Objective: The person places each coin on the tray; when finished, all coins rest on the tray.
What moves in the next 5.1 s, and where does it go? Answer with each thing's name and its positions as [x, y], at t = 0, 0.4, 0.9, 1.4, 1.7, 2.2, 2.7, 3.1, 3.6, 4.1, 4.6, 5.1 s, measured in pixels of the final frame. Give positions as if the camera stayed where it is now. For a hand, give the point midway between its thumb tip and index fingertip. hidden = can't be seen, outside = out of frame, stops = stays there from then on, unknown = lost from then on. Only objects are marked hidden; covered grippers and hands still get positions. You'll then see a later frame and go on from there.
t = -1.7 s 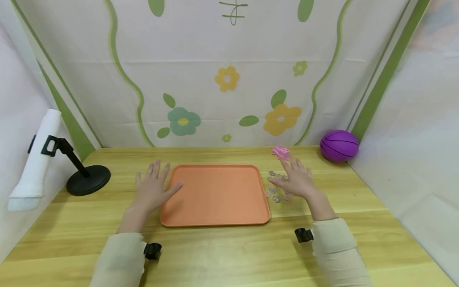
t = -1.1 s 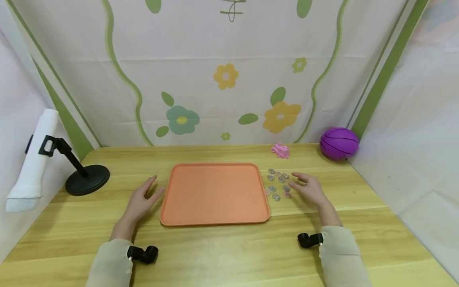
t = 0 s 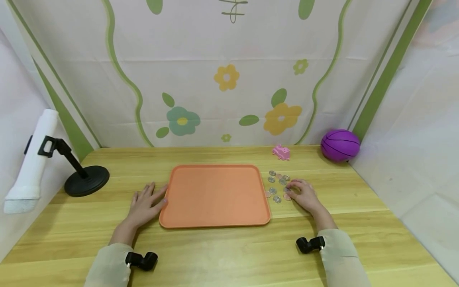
silver coin: [287, 190] [287, 190] [287, 190] [288, 190] [277, 181] [229, 167] [190, 176] [183, 182] [180, 184] stops
right hand: [289, 191] [289, 192] [290, 191] [289, 190] [279, 180] [228, 166] [189, 175] [181, 180] [179, 183] [178, 180] [188, 170] [234, 163]

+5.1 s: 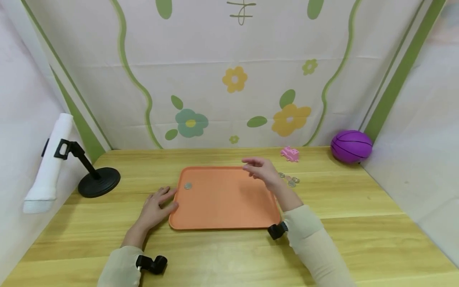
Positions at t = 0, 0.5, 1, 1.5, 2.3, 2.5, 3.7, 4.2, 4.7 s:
gold-tinted coin: [296, 180] [296, 180] [296, 180] [295, 180] [296, 180] [296, 180] [240, 163] [209, 178] [202, 185]
right hand: [242, 165] [287, 167] [300, 176] [297, 179] [297, 181] [297, 180] [240, 162] [206, 176] [200, 184]

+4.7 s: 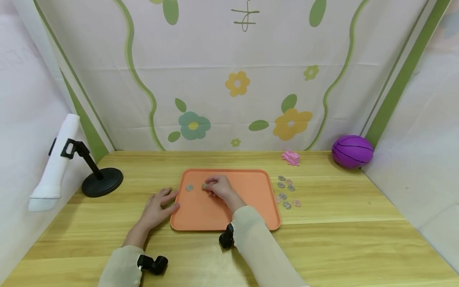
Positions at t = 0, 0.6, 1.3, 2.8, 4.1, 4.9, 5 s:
pink copper coin: [297, 203] [297, 203] [297, 203] [297, 203] [298, 203] [295, 200] [290, 194]
right hand: [202, 186] [203, 185] [245, 167] [299, 200] [297, 204] [296, 201] [291, 195]

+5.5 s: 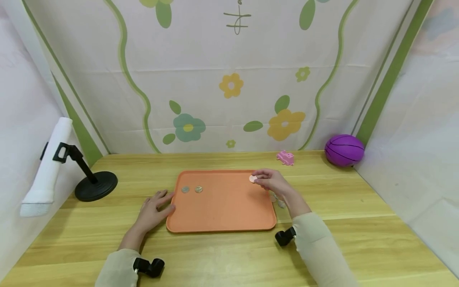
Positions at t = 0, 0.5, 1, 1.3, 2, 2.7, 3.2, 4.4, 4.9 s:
pink copper coin: [253, 179] [222, 178] [214, 186] stops
right hand: [253, 179] [222, 178] [212, 186] [211, 187] [215, 186] [259, 173] [288, 178] [288, 188] [287, 187]

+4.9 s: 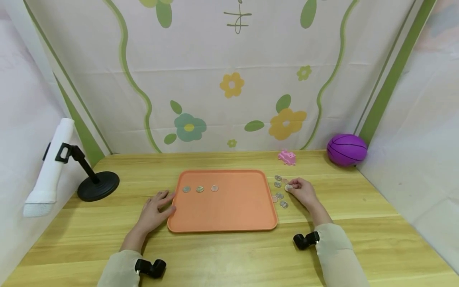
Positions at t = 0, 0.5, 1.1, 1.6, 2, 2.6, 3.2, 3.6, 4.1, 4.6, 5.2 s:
silver coin: [288, 187] [269, 179] [239, 181] [230, 187] stops
right hand: [289, 187] [269, 178] [238, 179] [230, 186] [229, 187] [234, 180] [266, 179] [282, 190] [285, 201] [283, 205] [284, 206]

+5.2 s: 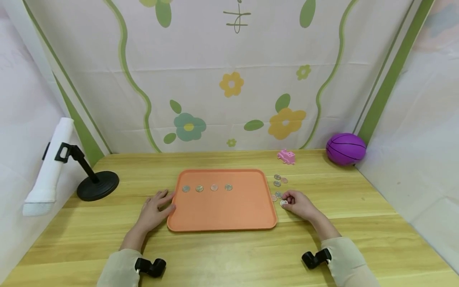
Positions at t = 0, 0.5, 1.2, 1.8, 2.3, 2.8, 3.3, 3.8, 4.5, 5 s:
silver coin: [284, 203] [284, 200] [264, 182] [246, 182] [245, 186] stops
right hand: [284, 205] [284, 202] [265, 182] [246, 182] [244, 185] [244, 186] [255, 179] [274, 186] [273, 197] [274, 200]

